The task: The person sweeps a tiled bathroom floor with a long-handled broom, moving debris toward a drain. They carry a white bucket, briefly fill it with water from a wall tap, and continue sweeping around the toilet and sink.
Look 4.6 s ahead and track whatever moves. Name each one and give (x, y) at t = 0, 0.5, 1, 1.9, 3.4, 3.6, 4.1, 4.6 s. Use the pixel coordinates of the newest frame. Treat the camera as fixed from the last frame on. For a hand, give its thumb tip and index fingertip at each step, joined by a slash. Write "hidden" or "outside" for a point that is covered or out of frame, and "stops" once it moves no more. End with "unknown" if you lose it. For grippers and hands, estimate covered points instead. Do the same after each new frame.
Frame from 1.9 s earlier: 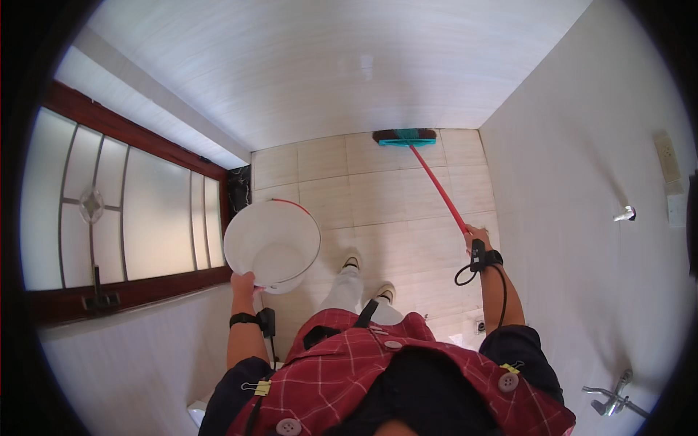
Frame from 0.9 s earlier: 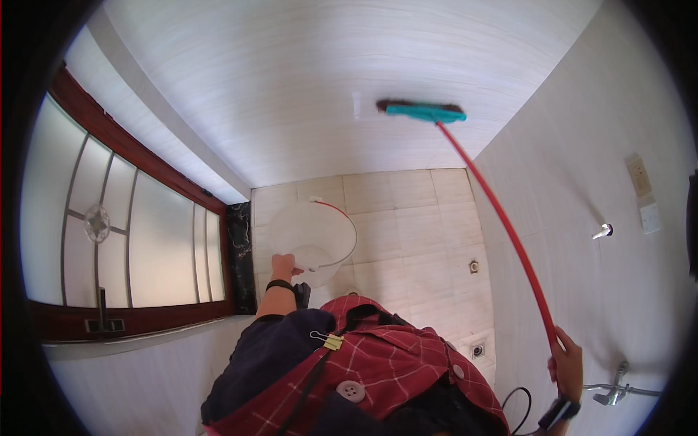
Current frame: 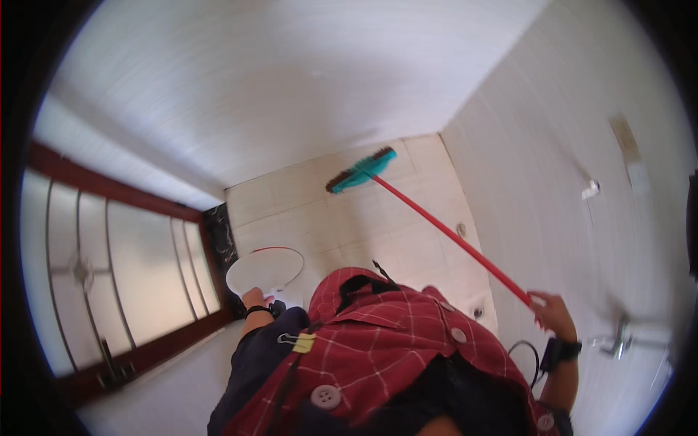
broom with red handle and teal head: (442, 227) (509, 257) (545, 249) (575, 247) stops
white plastic bucket: (265, 275) (273, 226) (306, 223) (535, 214) (529, 225) (529, 224) (524, 211) (525, 205)
white plastic tap: (591, 190) (591, 190) (591, 190) (601, 199) (590, 209) (592, 209) (595, 208) (589, 206)
left hand: (270, 298)/(258, 296) (259, 251)/(256, 250) (291, 246)/(286, 247) (517, 210)/(511, 204) (519, 222)/(517, 224) (518, 221)/(513, 224) (512, 217)/(507, 221) (513, 207)/(509, 213)
right hand: (533, 302)/(531, 295) (567, 281)/(565, 276) (585, 256)/(582, 252) (587, 195)/(587, 202) (589, 215)/(583, 199) (588, 213)/(582, 198) (586, 209)/(581, 197) (575, 204)/(576, 194)

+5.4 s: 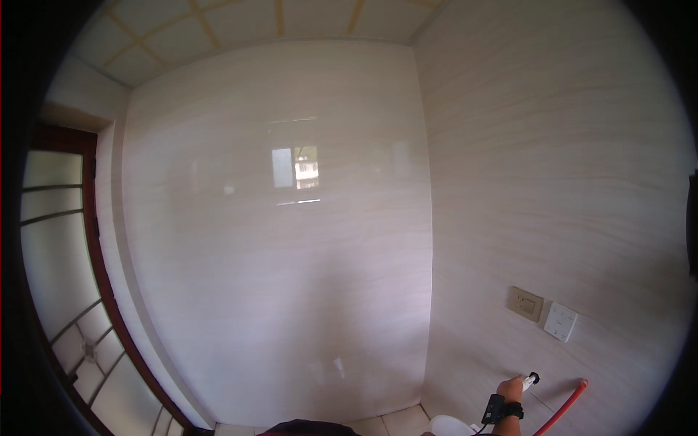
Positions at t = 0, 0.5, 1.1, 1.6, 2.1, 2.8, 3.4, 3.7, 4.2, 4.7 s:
broom with red handle and teal head: (563, 409) (563, 409) (563, 409) outside outside outside outside outside outside outside
white plastic bucket: (450, 427) outside outside outside outside (200, 435) (209, 432) outside outside (323, 425)
white plastic tap: (528, 381) (516, 386) (536, 386) (552, 403) stops
left hand: outside outside outside outside outside (178, 418)/(177, 418) (185, 414)/(185, 418) (194, 427)/(194, 430) (261, 418)/(257, 419) (301, 402)/(298, 405)
right hand: (510, 382)/(514, 378) (514, 397)/(517, 394) (525, 395)/(533, 387) outside outside outside outside outside outside unknown

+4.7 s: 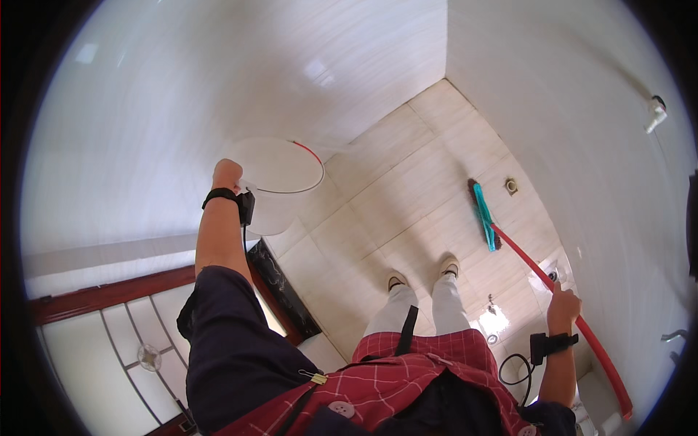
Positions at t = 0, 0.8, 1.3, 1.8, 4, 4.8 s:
broom with red handle and teal head: (537, 270) (532, 282) (536, 284) (508, 205) (594, 315) (556, 233)
white plastic bucket: (277, 178) (399, 80) (387, 44) (334, 73) (294, 251) (294, 284)
left hand: (235, 174)/(236, 181) (382, 44)/(372, 33) (374, 15)/outside (286, 75)/(271, 48) (274, 273)/(268, 273) (271, 308)/(263, 301)
right hand: (561, 296)/(560, 286) (561, 302)/(562, 291) (565, 313)/(566, 296) (531, 242)/(529, 225) (546, 434)/(556, 420) (569, 291)/(569, 282)

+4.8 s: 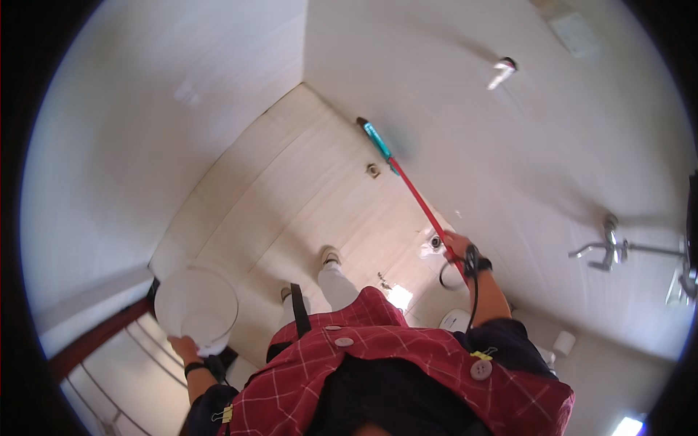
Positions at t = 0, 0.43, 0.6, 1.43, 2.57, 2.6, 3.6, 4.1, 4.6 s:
broom with red handle and teal head: (420, 199) (563, 303) (577, 302) (465, 235) (330, 224) (320, 222) (313, 208) (405, 241) (387, 179)
white plastic bucket: (196, 307) (221, 251) (248, 213) (190, 319) (194, 343) (193, 350) (212, 369) (206, 361) (219, 316)
left hand: (184, 338)/(174, 334) (218, 282)/(211, 281) (230, 246)/(223, 243) (180, 337)/(173, 338) (189, 381)/(179, 378) (190, 386)/(180, 384) (216, 399)/(211, 399) (210, 395)/(200, 395) (213, 361)/(198, 357)
right hand: (446, 239)/(443, 233) (558, 417)/(562, 403) (567, 420)/(571, 405) (492, 267)/(490, 263) (363, 238)/(353, 229) (352, 235)/(343, 226) (346, 217)/(339, 210) (451, 272)/(445, 258) (421, 198)/(413, 189)

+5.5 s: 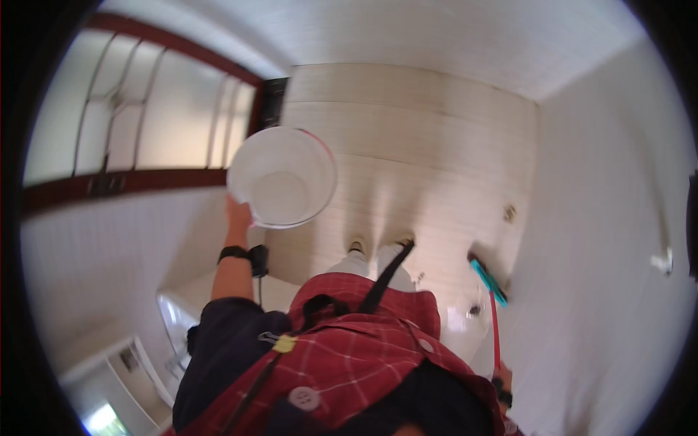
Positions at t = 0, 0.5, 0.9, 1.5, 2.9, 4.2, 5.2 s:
broom with red handle and teal head: (495, 327) (371, 157) (331, 160) (341, 200) (313, 96) (525, 140) (405, 257)
white plastic bucket: (282, 178) (247, 218) (242, 218) (240, 210) (225, 194) (349, 16) (353, 13)
left hand: (244, 206)/(231, 192) (230, 244)/(228, 245) (231, 253)/(228, 253) (229, 240)/(227, 240) (212, 227)/(208, 225) (296, 33)/(298, 27) outside
right hand: (494, 365)/(495, 361) (411, 197)/(406, 184) (374, 186)/(367, 174) (387, 235)/(376, 217) (326, 99)/(329, 100) (522, 175)/(526, 168) (383, 277)/(395, 269)

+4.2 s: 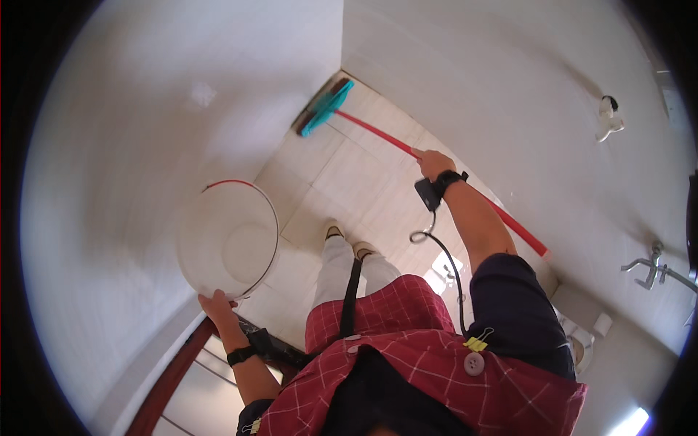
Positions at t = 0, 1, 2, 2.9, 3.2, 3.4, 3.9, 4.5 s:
broom with red handle and teal head: (398, 144) (444, 280) (454, 376) (453, 384) (439, 422) (410, 434) (454, 379) (426, 395)
white plastic bucket: (229, 241) (266, 250) (432, 270) (398, 235) (454, 289) stops
left hand: (220, 293)/(210, 285) (202, 273)/(188, 258) (364, 257)/(361, 231) (341, 231)/(332, 227) (421, 270)/(414, 240) (456, 283)/(454, 253) (434, 294)/(438, 264) (401, 314)/(406, 284)
right hand: (426, 163)/(420, 155) (451, 301)/(448, 290) (450, 416)/(454, 407) outside/(447, 432) outside outside (417, 409)/(424, 404) (388, 427)/(395, 421)

